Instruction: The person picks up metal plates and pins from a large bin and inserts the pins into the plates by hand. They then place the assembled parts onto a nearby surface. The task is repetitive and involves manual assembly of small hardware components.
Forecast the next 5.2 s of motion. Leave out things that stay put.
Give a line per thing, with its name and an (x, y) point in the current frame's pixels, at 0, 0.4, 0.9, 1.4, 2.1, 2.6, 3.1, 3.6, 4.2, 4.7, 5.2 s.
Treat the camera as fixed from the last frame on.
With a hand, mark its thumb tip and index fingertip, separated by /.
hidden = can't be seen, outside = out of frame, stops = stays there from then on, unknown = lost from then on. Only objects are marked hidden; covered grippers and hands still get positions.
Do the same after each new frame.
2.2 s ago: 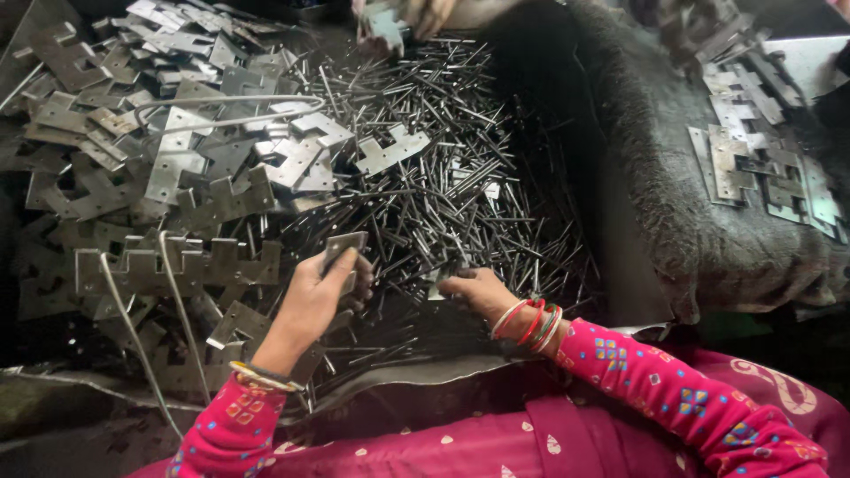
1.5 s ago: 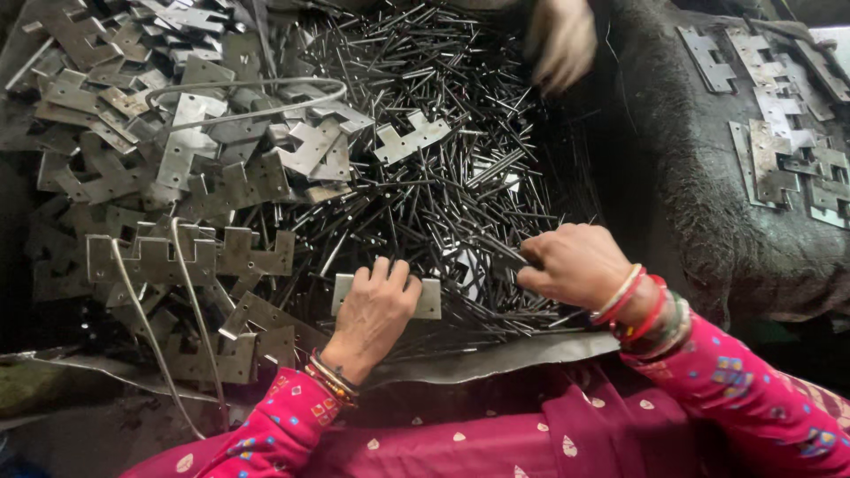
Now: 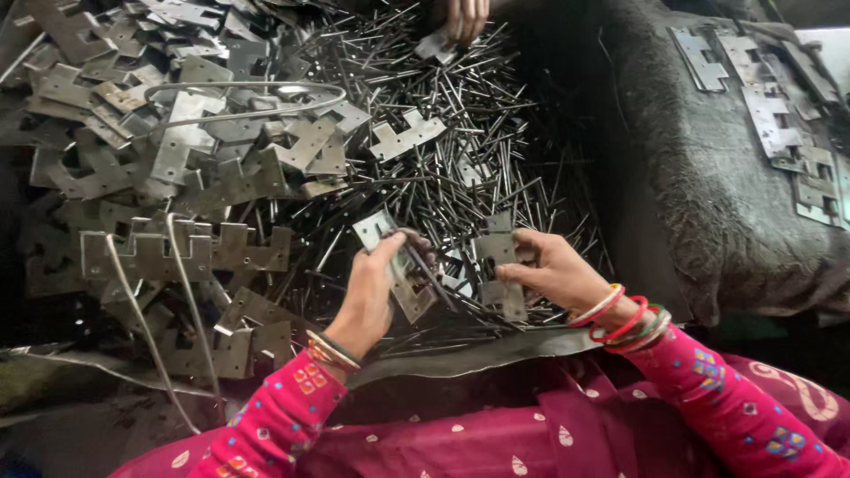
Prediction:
notched steel hinge plate: (394, 266) (448, 324) (435, 306) (462, 265) (762, 151) (717, 148) hidden hidden hidden hidden hidden
notched steel hinge plate: (502, 267) (444, 301) (449, 300) (478, 259) hidden hidden hidden hidden hidden hidden hidden
U-shaped metal rod: (165, 325) (165, 325) (165, 325) (165, 325) (165, 325) (165, 325) (165, 325) (165, 325) (163, 339) outside (62, 309)
notched steel hinge plate: (254, 248) (254, 248) (254, 248) (228, 221) (300, 218) (220, 152) (21, 144) (208, 169) outside outside (21, 208)
notched steel hinge plate: hidden hidden hidden hidden hidden hidden (487, 245) (463, 262) (490, 274) (486, 268) (487, 262)
left hand: (405, 237)/(420, 243) (419, 265)/(457, 278) (417, 254)/(450, 264) (280, 257)/(280, 221) (252, 184)/(234, 178) (209, 186)/(194, 136) (84, 174)/(67, 105) (246, 179)/(262, 186) (128, 247)/(70, 262) outside outside
right hand: (501, 269)/(494, 252) (456, 312)/(450, 276) (453, 314)/(445, 286) (484, 271)/(475, 263) (742, 137)/(757, 135) (567, 187)/(573, 191) (505, 234)/(500, 219) (478, 248)/(483, 242) (490, 244)/(497, 233) stops

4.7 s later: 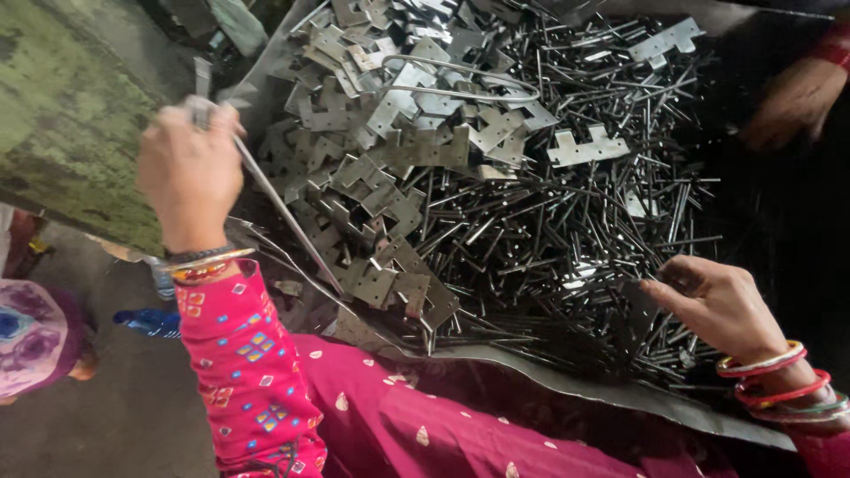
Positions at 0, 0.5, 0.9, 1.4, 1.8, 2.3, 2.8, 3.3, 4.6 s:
U-shaped metal rod: (272, 199) (299, 211) (313, 218) stops
notched steel hinge plate: (206, 100) (321, 132) (399, 154) (523, 258) (529, 275) (501, 242) (572, 314) (578, 326) (613, 293)
notched steel hinge plate: (635, 313) (638, 311) (633, 314) (669, 309) (677, 286) (689, 281) (629, 315) (609, 323) (636, 281)
steel hinge pin: hidden hidden hidden hidden hidden (494, 269) (582, 344) hidden hidden
notched steel hinge plate: hidden hidden hidden hidden hidden (450, 280) (450, 280) (450, 280) (455, 299)
left hand: (232, 104)/(222, 125) (294, 112)/(277, 108) (420, 158)/(422, 162) (523, 280)/(513, 263) (530, 279)/(524, 274) (511, 220)/(522, 223) (587, 303)/(597, 294) (570, 275)/(597, 304) (450, 294)/(450, 266)
right hand: (650, 287)/(660, 280) (654, 286)/(664, 281) (650, 287)/(658, 272) (662, 291)/(664, 290) (674, 274)/(670, 277) (687, 265)/(672, 276) (610, 305)/(609, 299) (606, 307)/(600, 288) (627, 299)/(623, 280)

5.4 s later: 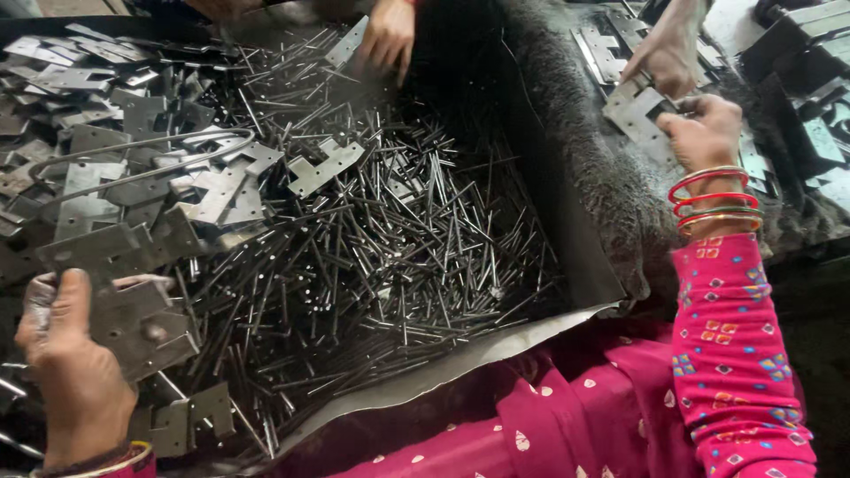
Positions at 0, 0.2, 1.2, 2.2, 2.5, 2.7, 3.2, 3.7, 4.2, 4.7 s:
notched steel hinge plate: (656, 112) (643, 108) (652, 133) stops
notched steel hinge plate: (126, 312) (124, 305) (207, 311) (326, 325) (323, 332) (318, 324) (327, 321) (333, 317) (284, 311) (249, 331)
dark steel hinge plate: hidden hidden hidden hidden hidden hidden hidden hidden (375, 246) (390, 230)
left hand: (69, 283)/(81, 275) (109, 272)/(129, 280) (197, 285)/(246, 288) (341, 333)/(324, 324) (332, 331)/(325, 327) (334, 324)/(325, 324) (330, 329)/(326, 324) (333, 326)/(329, 326) (304, 312)/(290, 317) (267, 293)/(288, 289)
right hand: (663, 116)/(678, 106) (648, 117)/(662, 105) (444, 238)/(453, 232) (399, 301)/(385, 289) (400, 293)/(385, 281) (396, 278)/(384, 264) (395, 229)/(392, 210) (357, 195)/(360, 179) (392, 264)/(368, 249) (405, 241)/(405, 230)

